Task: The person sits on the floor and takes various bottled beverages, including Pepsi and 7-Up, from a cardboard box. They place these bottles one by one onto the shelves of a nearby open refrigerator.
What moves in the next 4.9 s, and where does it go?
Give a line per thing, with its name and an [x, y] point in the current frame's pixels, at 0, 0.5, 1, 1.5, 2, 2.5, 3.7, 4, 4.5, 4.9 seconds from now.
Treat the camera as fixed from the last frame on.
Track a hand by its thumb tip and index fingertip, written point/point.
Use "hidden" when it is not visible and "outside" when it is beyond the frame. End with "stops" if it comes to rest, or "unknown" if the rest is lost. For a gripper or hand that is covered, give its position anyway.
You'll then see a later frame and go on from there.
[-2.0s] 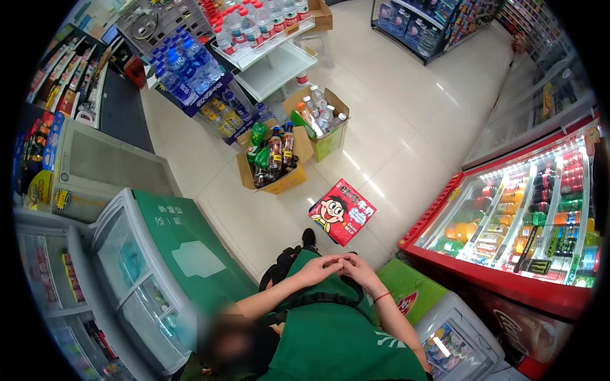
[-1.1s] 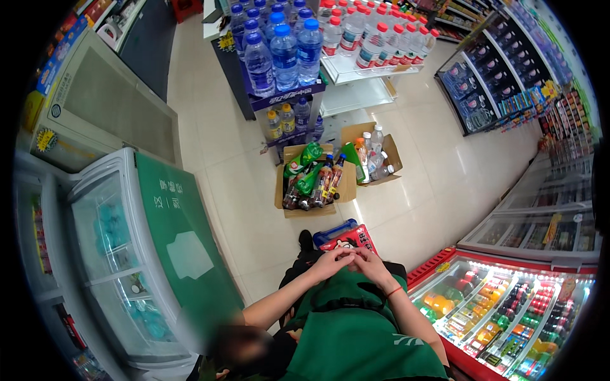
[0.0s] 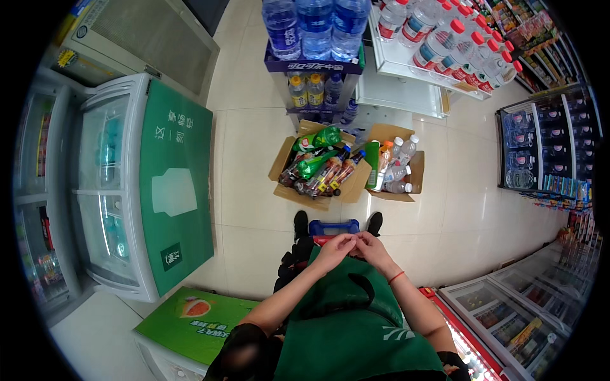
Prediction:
Pepsi bottle with blue cap: [329, 171] [329, 171] [329, 171] [337, 164] [338, 164] [338, 163] [360, 155] [379, 134] [389, 96] [384, 82]
Pepsi bottle with blue cap: [344, 172] [344, 172] [344, 172] [348, 171] [343, 172] [342, 170] [376, 158] [403, 133] [409, 99] [402, 85]
left hand: [353, 242]/[357, 238] [325, 227]/[329, 224] [332, 180]/[329, 167] [338, 176]/[332, 155] [340, 172]/[334, 153] [340, 171]/[334, 151] [359, 168]/[361, 143] [376, 144]/[382, 124] [385, 105]/[388, 87] [385, 93]/[381, 70]
right hand: [354, 239]/[350, 240] [327, 223]/[326, 223] [343, 187]/[346, 187] [349, 171]/[350, 171] [348, 164]/[349, 166] [350, 160]/[351, 161] [367, 166]/[377, 152] [391, 141]/[406, 130] [399, 104]/[415, 96] [397, 93]/[413, 80]

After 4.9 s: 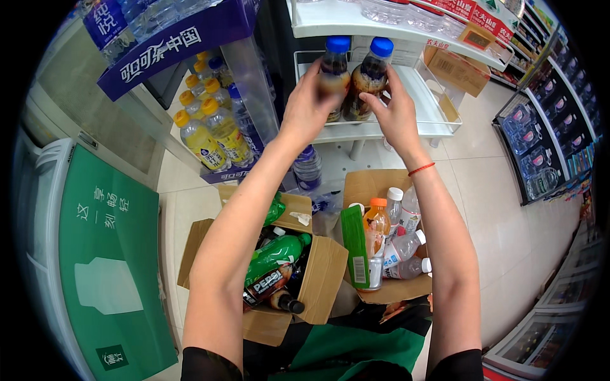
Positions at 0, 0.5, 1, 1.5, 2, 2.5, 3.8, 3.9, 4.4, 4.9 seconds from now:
Pepsi bottle with blue cap: [333, 81] [320, 82] [321, 80] [332, 86] [331, 106] [297, 271] [294, 278] [291, 278] [298, 270] [312, 242]
Pepsi bottle with blue cap: [367, 81] [355, 80] [356, 80] [357, 73] stops
left hand: [339, 100]/[319, 60] [328, 90]/[306, 59] [329, 92]/[302, 59] [333, 111]/[317, 72] [333, 141]/[316, 81] [304, 283]/[293, 235] [289, 299]/[277, 268] [288, 299]/[277, 268] [295, 296]/[277, 264] [321, 273]/[295, 226]
right hand: [362, 94]/[382, 64] [353, 83]/[371, 55] [351, 92]/[375, 63] [358, 86]/[382, 57] [326, 118]/[352, 75] [302, 255]/[324, 231] [292, 299]/[309, 280] [295, 291]/[308, 278] [300, 273]/[304, 268] [322, 255]/[339, 219]

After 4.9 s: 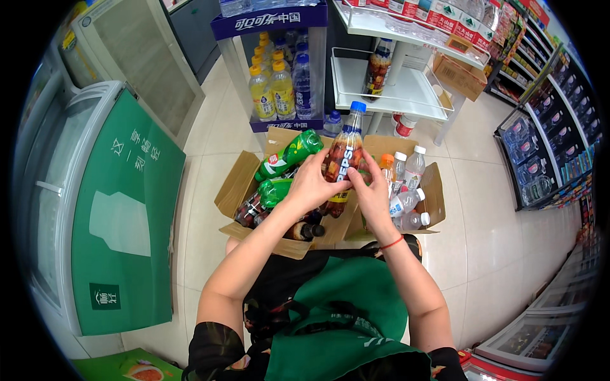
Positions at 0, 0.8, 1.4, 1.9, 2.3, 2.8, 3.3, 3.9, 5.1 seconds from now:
Pepsi bottle with blue cap: [343, 160] [358, 89] [355, 66] [352, 63] [356, 69] [356, 76] [359, 87] [363, 90] [348, 77]
left hand: [348, 182]/[332, 148] [363, 99]/[347, 86] [362, 71]/[347, 61] [361, 63]/[350, 60] [368, 64]/[357, 70] [359, 65]/[352, 74] [356, 69]/[357, 81] [367, 112]/[353, 84] [344, 99]/[344, 84]
right hand: [349, 171]/[362, 151] [368, 93]/[372, 85] [362, 70]/[367, 61] [360, 74]/[363, 61] [366, 80]/[370, 72] [355, 88]/[367, 73] [362, 101]/[374, 84] [373, 97]/[386, 82] [350, 99]/[353, 82]

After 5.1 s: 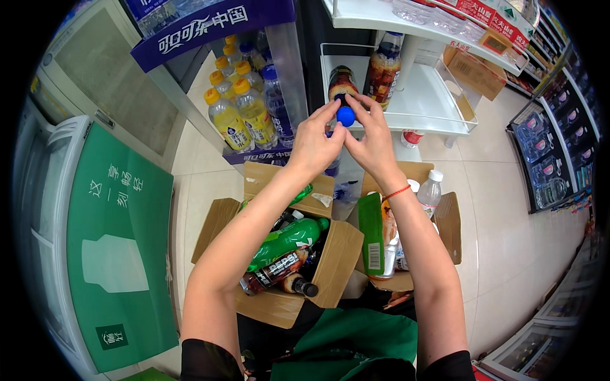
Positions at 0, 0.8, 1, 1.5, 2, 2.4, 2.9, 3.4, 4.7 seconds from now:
Pepsi bottle with blue cap: [343, 91] [340, 80] [343, 77] [342, 78] [349, 76] [355, 76] [352, 69] [351, 67] [342, 60]
Pepsi bottle with blue cap: [383, 72] [383, 72] [383, 72] [383, 72] [383, 72] [383, 72] [383, 72] [383, 72] [374, 61]
left hand: [339, 123]/[339, 100] [342, 118]/[342, 102] [343, 107]/[341, 95] [343, 115]/[343, 98] [351, 108]/[344, 96] [355, 95]/[349, 76] [360, 45]/[353, 37] [364, 68]/[333, 40] [360, 88]/[323, 62]
right hand: [348, 124]/[351, 98] [352, 113]/[349, 99] [353, 105]/[351, 92] [351, 112]/[346, 101] [355, 115]/[354, 100] [357, 103]/[358, 78] [362, 79]/[370, 53] [379, 103]/[405, 86] [368, 94]/[386, 76]

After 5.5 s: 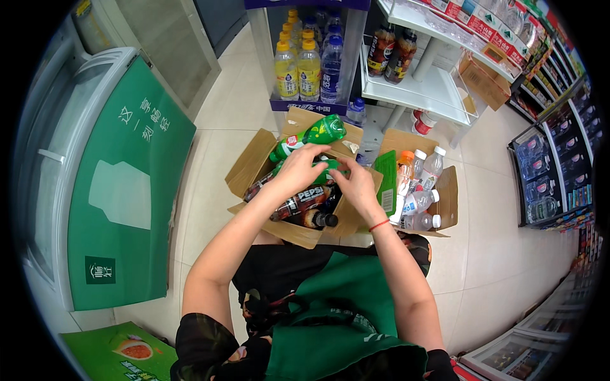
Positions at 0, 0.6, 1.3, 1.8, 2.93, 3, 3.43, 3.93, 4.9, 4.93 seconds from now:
dark green 7-Up bottle: [315, 172] [314, 171] [365, 155] [428, 116] [436, 66] [435, 65] [434, 64] stops
green 7-Up bottle with lime label: [309, 137] [309, 137] [309, 137] [309, 137] [309, 137] [309, 137] [309, 137] [309, 137] [305, 151] [306, 150]
left hand: [324, 165]/[326, 148] [309, 186]/[312, 166] [347, 178]/[345, 147] [408, 129]/[413, 101] [422, 81]/[421, 66] [420, 80]/[420, 66] [417, 86]/[419, 74] [373, 117]/[379, 108] [304, 162]/[308, 161] [304, 162]/[309, 161]
right hand: [332, 171]/[340, 161] [331, 177]/[323, 182] [350, 166]/[354, 159] [414, 127]/[435, 112] [426, 77]/[440, 72] [425, 75]/[439, 70] [424, 79]/[442, 74] [370, 119]/[378, 106] [320, 150]/[315, 135] [320, 151]/[316, 137]

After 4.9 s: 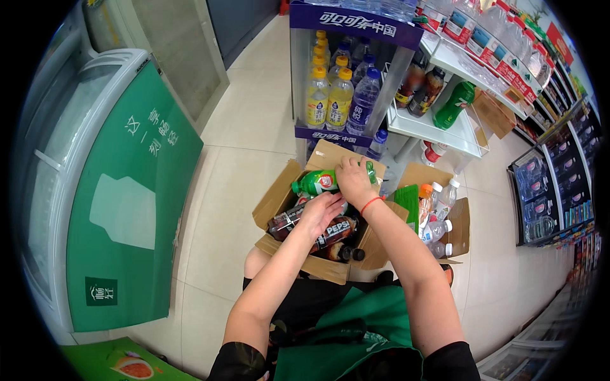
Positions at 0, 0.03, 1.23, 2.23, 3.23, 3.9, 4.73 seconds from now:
green 7-Up bottle with lime label: [331, 181] [332, 180] [444, 173] [485, 128] [476, 114] stops
left hand: [332, 193]/[336, 192] [332, 194]/[336, 193] [428, 197]/[424, 169] [471, 141]/[474, 118] [467, 141]/[464, 125] [420, 174]/[423, 160] [333, 238]/[331, 218]
right hand: [346, 181]/[341, 165] [346, 182]/[342, 167] [431, 195]/[448, 180] [472, 134]/[484, 127] [466, 131]/[475, 124] [418, 172]/[422, 159] [344, 228]/[354, 227]

